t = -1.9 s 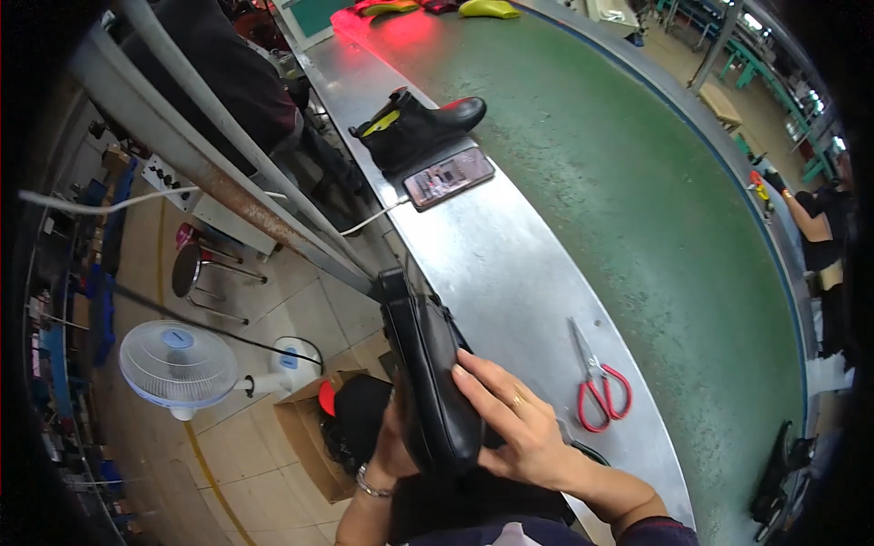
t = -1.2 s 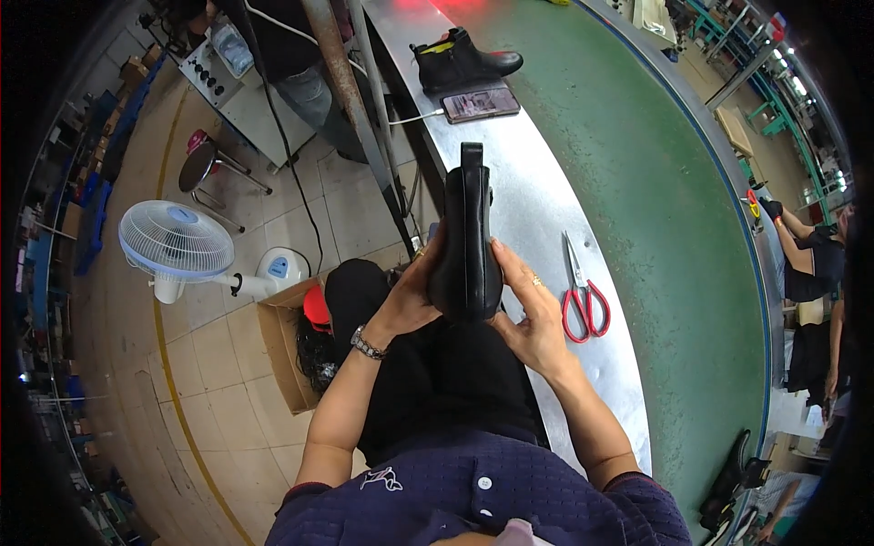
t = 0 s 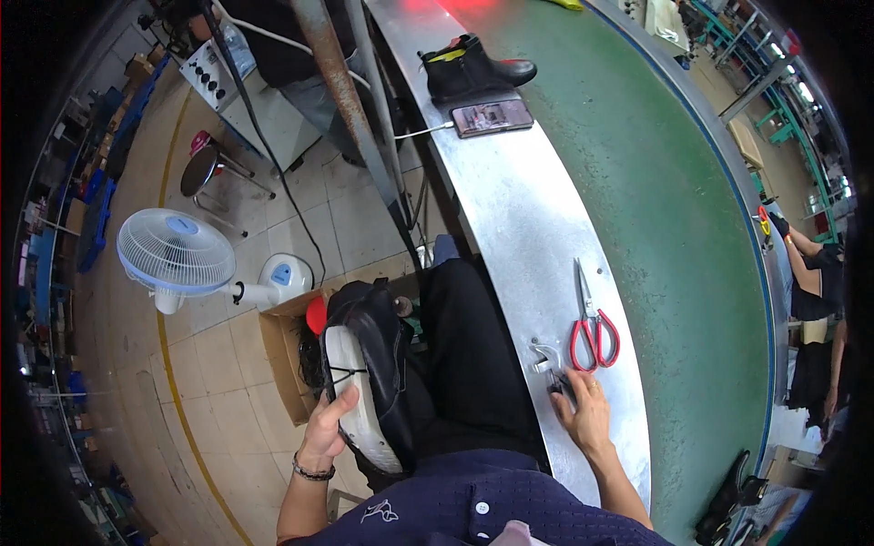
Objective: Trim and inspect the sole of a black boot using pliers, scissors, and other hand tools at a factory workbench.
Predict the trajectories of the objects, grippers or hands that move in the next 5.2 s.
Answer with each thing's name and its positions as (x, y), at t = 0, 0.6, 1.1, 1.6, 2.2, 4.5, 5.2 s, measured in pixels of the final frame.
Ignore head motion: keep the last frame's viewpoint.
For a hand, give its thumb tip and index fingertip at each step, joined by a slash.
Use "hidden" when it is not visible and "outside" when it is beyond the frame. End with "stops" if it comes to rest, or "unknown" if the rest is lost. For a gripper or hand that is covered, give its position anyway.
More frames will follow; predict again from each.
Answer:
black boot with white insole: (371, 382) (387, 370) (409, 370) (408, 368) (403, 370) (386, 331) (386, 331)
green-handled lasting pliers: (553, 375) (547, 395) (582, 130) (626, 46) (618, 78) (517, 356) (463, 353)
left hand: (350, 393)/(358, 371) (375, 356)/(377, 334) (395, 347)/(364, 305) (372, 302)/(373, 279) (359, 294)/(362, 275) unknown
right hand: (558, 398)/(571, 371) (543, 405)/(548, 384) (589, 83)/(566, 90) (611, 19)/(604, 31) (602, 49)/(592, 56) (485, 319)/(466, 306) (466, 362)/(474, 307)

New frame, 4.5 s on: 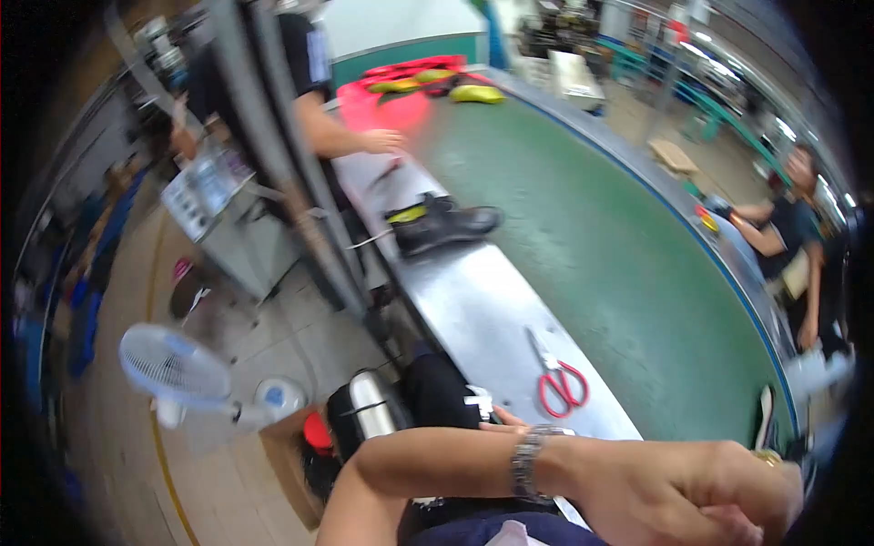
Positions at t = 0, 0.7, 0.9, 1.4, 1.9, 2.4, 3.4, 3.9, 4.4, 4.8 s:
black boot with white insole: (371, 409) (371, 409) (398, 432) (392, 439) (390, 441) (392, 443) (397, 442) (408, 431) (429, 341) (431, 355)
green-handled lasting pliers: (483, 407) (438, 412) (429, 418) (425, 406) (429, 403) (420, 393) (374, 384) (488, 351) (502, 359) (502, 359)
right hand: (449, 383)/(434, 380) (439, 417)/(440, 379) (421, 432)/(413, 391) (402, 410)/(409, 378) (421, 421)/(412, 383) (425, 409)/(401, 376) (398, 399)/(364, 364) (492, 370)/(489, 336) (462, 401)/(460, 331) (468, 412)/(459, 360)

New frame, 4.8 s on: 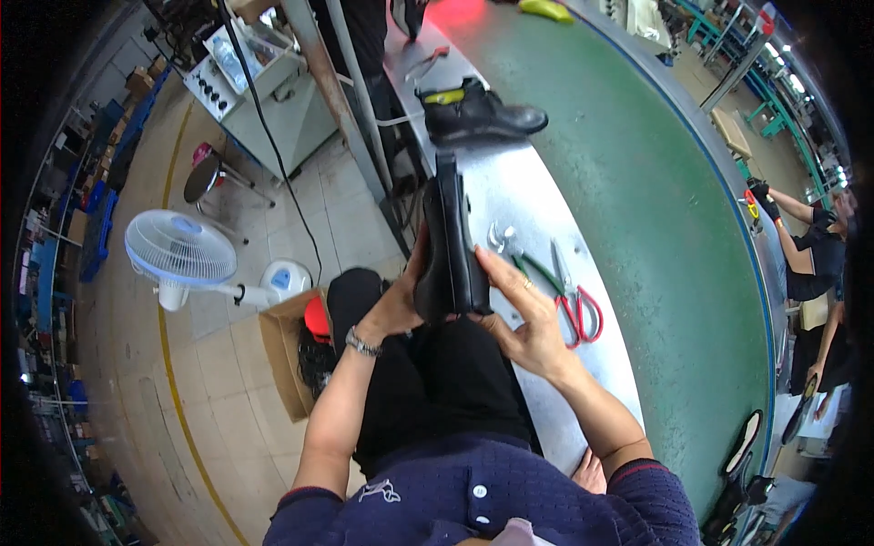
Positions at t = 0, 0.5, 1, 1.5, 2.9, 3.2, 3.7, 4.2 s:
black boot with white insole: (451, 246) (443, 237) (462, 261) (462, 273) (341, 351) (367, 343) (375, 343) (395, 332)
green-handled lasting pliers: (529, 263) (529, 263) (529, 263) (529, 263) (529, 263) (514, 249) stops
red-handled scissors: (574, 298) (574, 298) (574, 298) (574, 298) (574, 298) (574, 298) (567, 301) (561, 314)
left hand: (454, 316)/(424, 226) (452, 310)/(426, 237) (457, 316)/(435, 228) (456, 321)/(440, 240) (314, 369)/(334, 351) (341, 340)/(352, 336) (363, 353)/(368, 337) (377, 335)/(371, 327)
right hand: (478, 318)/(481, 256) (538, 58)/(553, 31) (460, 211)/(501, 214) (449, 215)/(488, 208) (525, 322)/(538, 292) (512, 284)/(516, 257) (570, 329)/(589, 307) (560, 348)/(563, 330)

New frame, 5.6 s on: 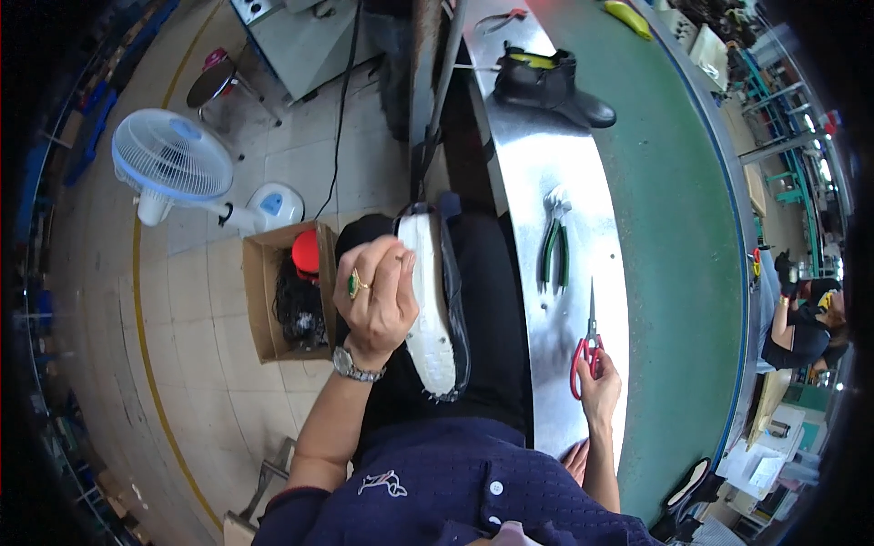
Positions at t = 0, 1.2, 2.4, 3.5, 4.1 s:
black boot with white insole: (434, 303) (508, 227) (500, 229) (496, 219) (491, 218)
green-handled lasting pliers: (554, 242) (599, 263) (556, 244) (583, 177) (562, 172)
left hand: (409, 250)/(404, 245) (534, 230)/(524, 189) (508, 257)/(509, 190) (508, 242)/(511, 193) (510, 240)/(508, 191)
right hand: (583, 361)/(595, 354) (591, 260)/(595, 243) (549, 267)/(550, 215) (558, 216)/(564, 167) (552, 218)/(553, 163)

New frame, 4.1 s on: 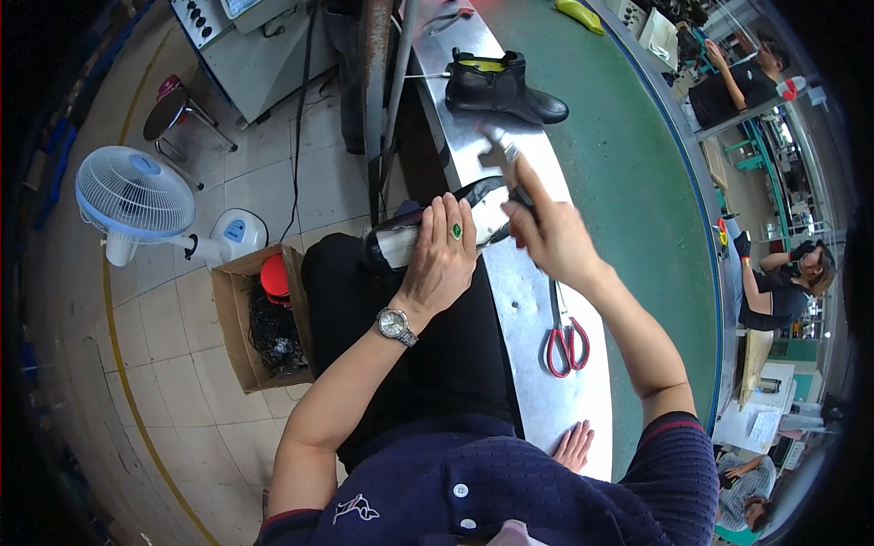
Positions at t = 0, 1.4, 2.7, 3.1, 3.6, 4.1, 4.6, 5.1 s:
black boot with white insole: (448, 228) (452, 227) (446, 230) (449, 229) (438, 230) (436, 283) (384, 319) (401, 317)
green-handled lasting pliers: (511, 175) (485, 265) (467, 205) (445, 221) (436, 214) (503, 254) (408, 330) (406, 341)
left hand: (469, 246)/(461, 200) (430, 213)/(432, 174) (434, 253)/(435, 224) (407, 271)/(406, 217) (404, 271)/(403, 220) (414, 319)/(371, 232) (347, 327)/(349, 324) (380, 350)/(367, 319)
right hand: (507, 220)/(502, 167) (489, 266)/(470, 243) (477, 247)/(468, 182) (467, 250)/(457, 187) (444, 253)/(442, 190) (502, 271)/(506, 236) (425, 363)/(406, 311) (435, 368)/(394, 320)

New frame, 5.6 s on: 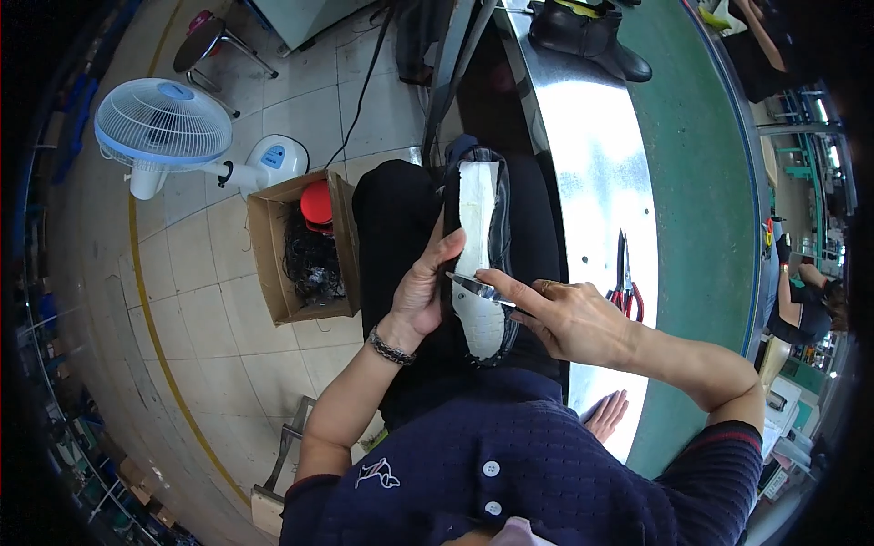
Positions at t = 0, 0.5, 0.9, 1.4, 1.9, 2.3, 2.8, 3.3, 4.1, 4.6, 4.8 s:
black boot with white insole: (479, 257) (474, 275) (475, 267) (466, 262) (473, 258) (473, 258) (475, 255) (476, 253) (470, 253) (472, 248) (468, 244)
green-handled lasting pliers: (492, 293) (449, 210) (470, 178) (466, 197) (482, 226) (476, 233) (476, 309) (450, 280) (453, 289) (446, 326) (433, 339)
left hand: (449, 232)/(470, 216) (462, 234)/(460, 199) (470, 229)/(472, 191) (462, 233)/(464, 195) (470, 259)/(465, 206) (450, 258)/(462, 217) (424, 262)/(468, 247) (469, 290)/(472, 249) (446, 291)/(439, 250) (470, 338)/(431, 253) (472, 339)/(431, 249)
right hand: (518, 322)/(486, 266) (495, 260)/(430, 195) (494, 210)/(454, 151) (499, 224)/(457, 167) (506, 251)/(464, 195) (507, 265)/(468, 210) (537, 291)/(461, 299) (483, 300)/(424, 252) (497, 308)/(444, 255) (498, 339)/(433, 313) (494, 333)/(428, 303)

